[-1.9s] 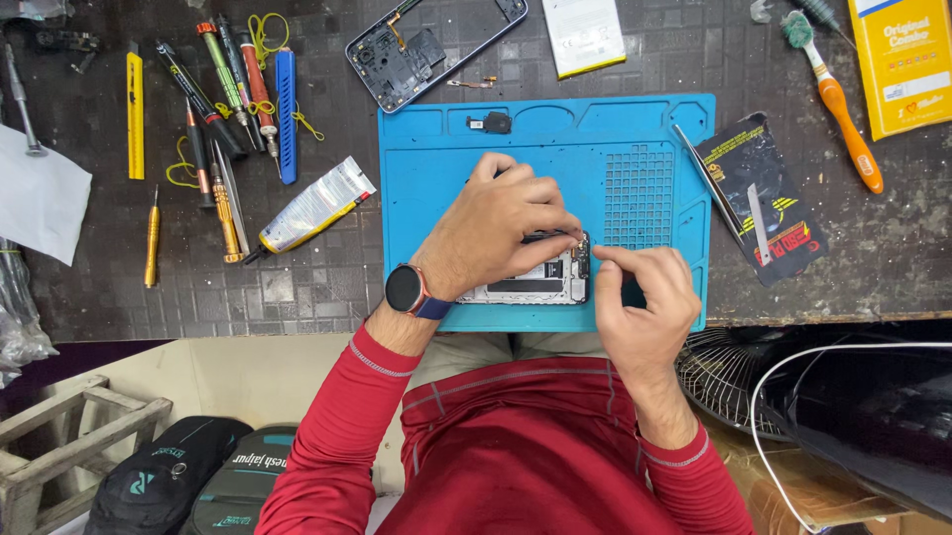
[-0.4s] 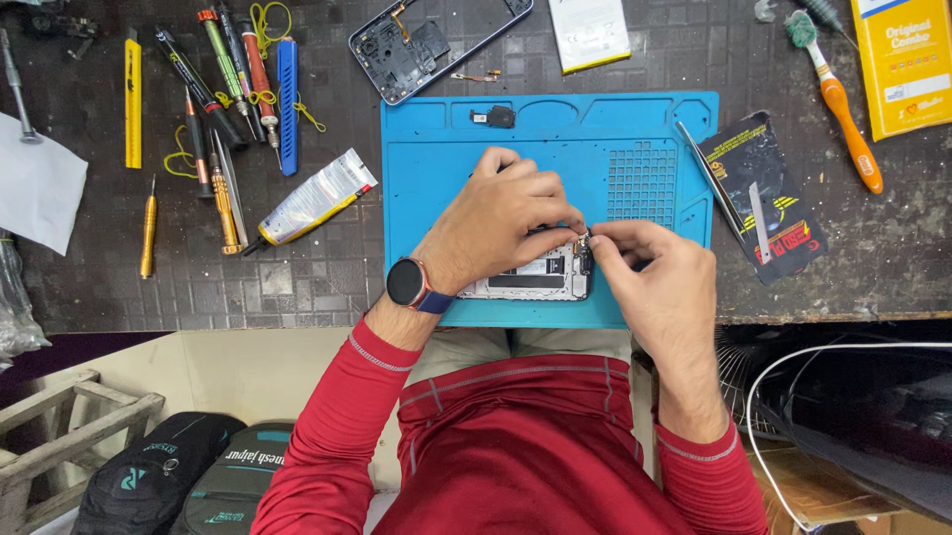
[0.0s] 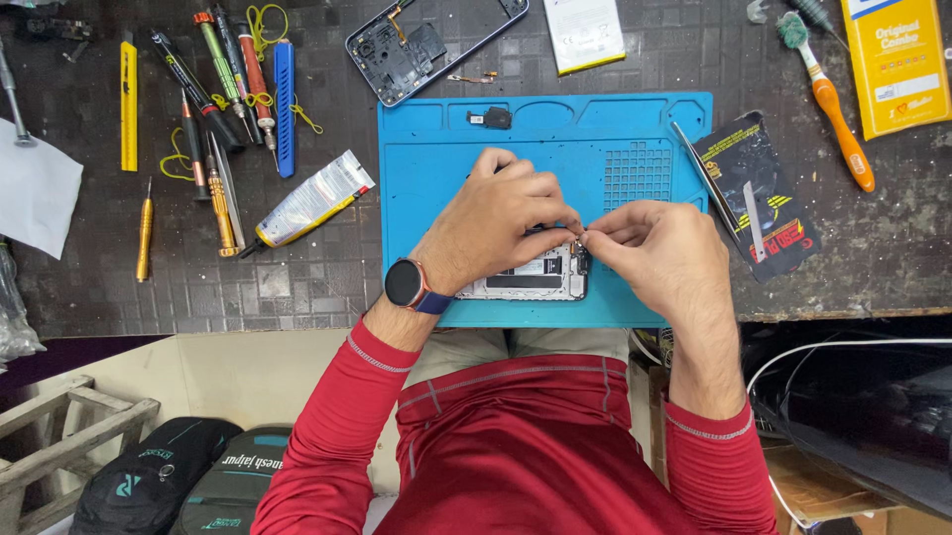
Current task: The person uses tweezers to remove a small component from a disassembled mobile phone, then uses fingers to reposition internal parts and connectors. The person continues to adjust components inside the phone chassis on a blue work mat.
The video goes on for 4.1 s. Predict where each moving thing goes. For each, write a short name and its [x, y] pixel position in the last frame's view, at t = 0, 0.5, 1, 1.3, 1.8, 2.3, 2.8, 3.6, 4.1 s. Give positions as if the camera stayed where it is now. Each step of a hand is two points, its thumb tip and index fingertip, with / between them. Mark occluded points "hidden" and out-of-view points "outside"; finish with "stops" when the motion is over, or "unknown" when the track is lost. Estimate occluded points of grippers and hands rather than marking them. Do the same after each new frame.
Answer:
left hand: [570, 242]/[572, 230] [569, 243]/[571, 231] [570, 244]/[572, 232] [570, 244]/[570, 230] [568, 242]/[566, 228] [565, 238]/[560, 228] [561, 237]/[558, 230] [561, 232]/[570, 213] [553, 232]/[563, 221]

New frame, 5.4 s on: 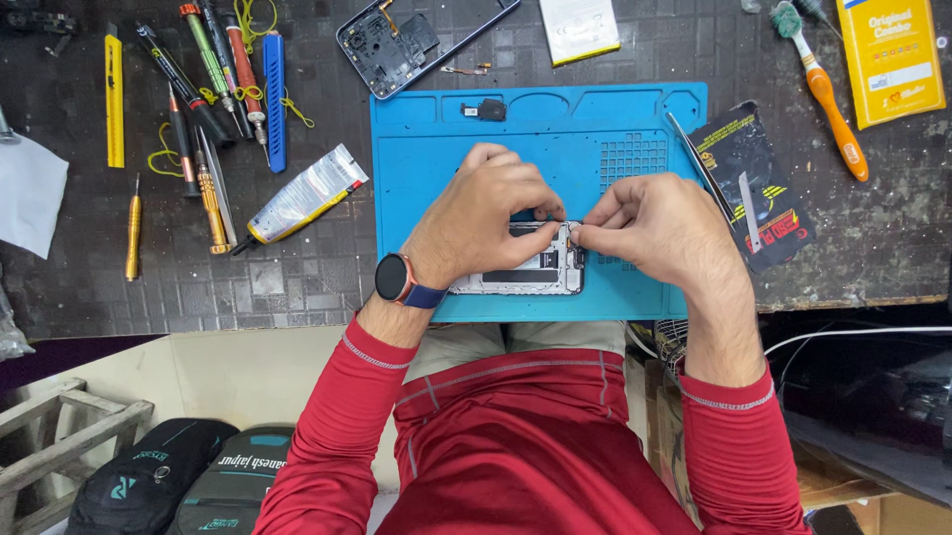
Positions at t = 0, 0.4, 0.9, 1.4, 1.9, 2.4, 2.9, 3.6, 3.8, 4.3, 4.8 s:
left hand: [552, 229]/[552, 219] [552, 230]/[550, 224] [550, 233]/[548, 225] [552, 234]/[547, 226] [549, 233]/[546, 224] [552, 232]/[548, 222] [552, 233]/[548, 223] [548, 235]/[546, 226] [549, 235]/[546, 227] [536, 225]/[543, 218] [514, 190]/[535, 194]
right hand: [578, 237]/[596, 232] [581, 251]/[591, 238] [583, 267]/[572, 241] [580, 263]/[568, 237] [585, 263]/[578, 239] [587, 269]/[566, 235] [581, 278]/[570, 227] [578, 271]/[573, 226] [581, 274]/[572, 227] [581, 266]/[569, 224] [579, 268]/[552, 226]

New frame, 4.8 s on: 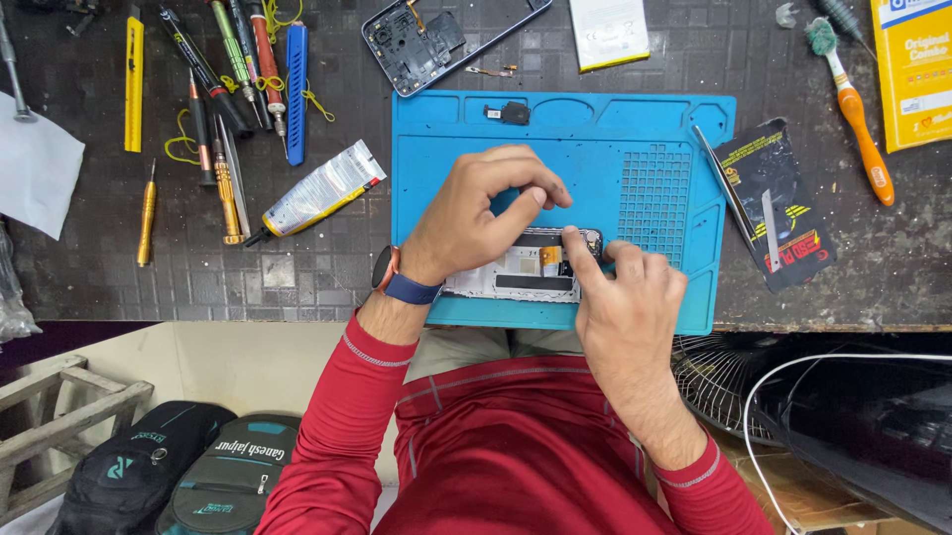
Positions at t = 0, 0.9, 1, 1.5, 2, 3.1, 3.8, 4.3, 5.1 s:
metal tweezers: [726, 181] [726, 181] [726, 181] [726, 181] [726, 181] [726, 181] [726, 181] [754, 180] [649, 232]
left hand: [536, 195]/[556, 201] [501, 160]/[528, 176] [501, 160]/[528, 176] [508, 163]/[531, 181] [530, 180]/[542, 195] [530, 177]/[543, 197] [550, 223]/[561, 220] [565, 242]/[577, 237] [563, 241]/[574, 235]
right hand: [593, 277]/[570, 233] [562, 270]/[505, 231] [549, 265]/[499, 231] [554, 269]/[498, 233] [614, 282]/[620, 239] [594, 289]/[590, 240] [738, 249]/[765, 224] [761, 253]/[768, 223] [642, 227]/[642, 227]

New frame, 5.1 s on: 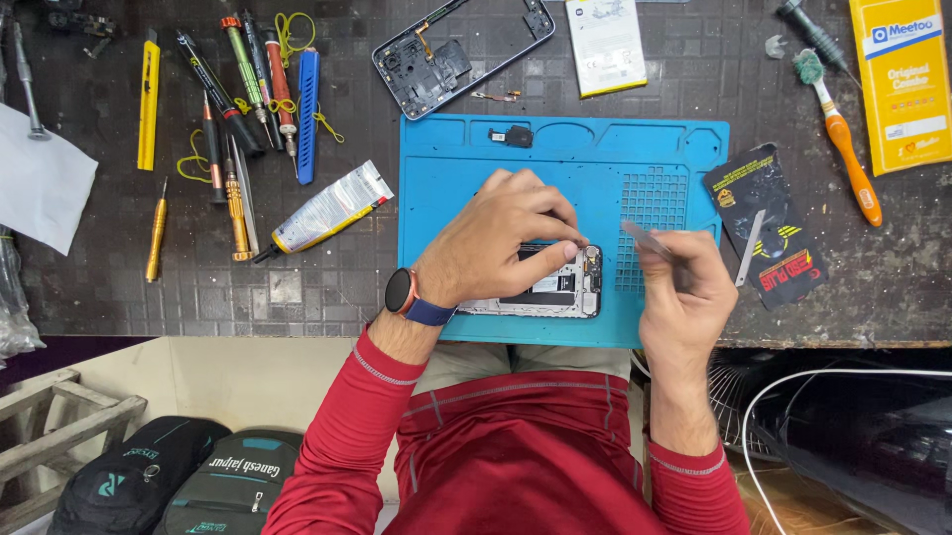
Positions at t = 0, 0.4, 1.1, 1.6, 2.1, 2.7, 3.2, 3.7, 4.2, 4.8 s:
metal tweezers: [654, 247] [760, 253] [670, 254] stops
left hand: [571, 255]/[581, 249] [570, 252]/[576, 246] [557, 263]/[562, 258] stops
right hand: [646, 242]/[645, 241] [698, 252]/[674, 255] [611, 256]/[628, 244] [604, 259]/[622, 247] stops

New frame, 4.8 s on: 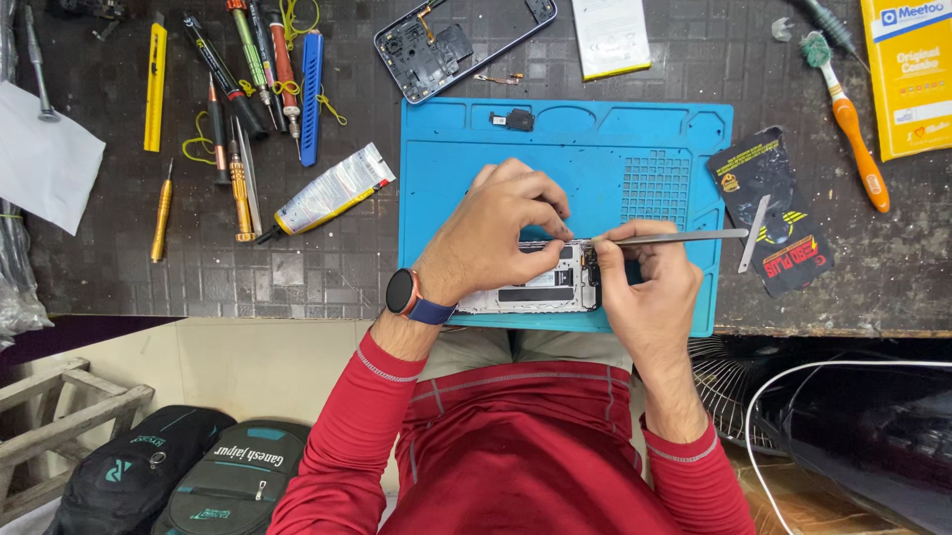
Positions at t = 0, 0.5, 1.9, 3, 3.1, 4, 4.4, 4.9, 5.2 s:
metal tweezers: [662, 238] [662, 241] [644, 216] [620, 220] [617, 220] [542, 234] [550, 228] stops
left hand: [557, 249]/[556, 245] [557, 250]/[557, 245] [491, 256]/[486, 247] [491, 256]/[486, 247] [492, 255]/[487, 246] [480, 264]/[484, 235] [472, 266]/[480, 227] stops
right hand: [602, 240]/[618, 234] [602, 239]/[619, 233] [595, 224]/[611, 216] [576, 227]/[592, 218] [575, 225]/[592, 219] [517, 240]/[531, 233] [518, 235]/[534, 225] stops

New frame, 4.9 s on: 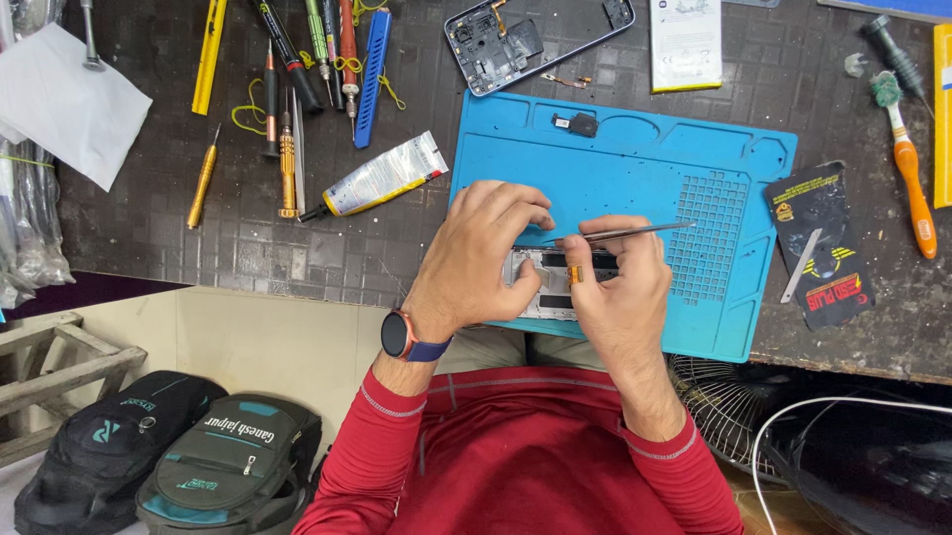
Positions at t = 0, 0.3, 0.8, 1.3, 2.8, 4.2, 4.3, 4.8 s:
open phone chassis: [555, 284] [555, 284] [555, 284] [555, 284] [555, 284] [602, 249] [605, 240] [589, 238]
metal tweezers: [607, 235] [605, 234] [602, 232] [603, 233] [731, 212] stops
left hand: [523, 266]/[538, 227] [524, 265]/[539, 226] [525, 264]/[540, 226] [517, 250]/[539, 227] [528, 246]/[539, 215] [505, 229]/[511, 176] [523, 243]/[516, 180] [578, 252]/[586, 230]
right hand: [570, 239]/[588, 230] [564, 241]/[585, 231] [560, 241]/[578, 234] [557, 241]/[576, 232] [712, 252]/[752, 222] [600, 290]/[645, 260] [595, 294]/[645, 247] [675, 255]/[720, 236]

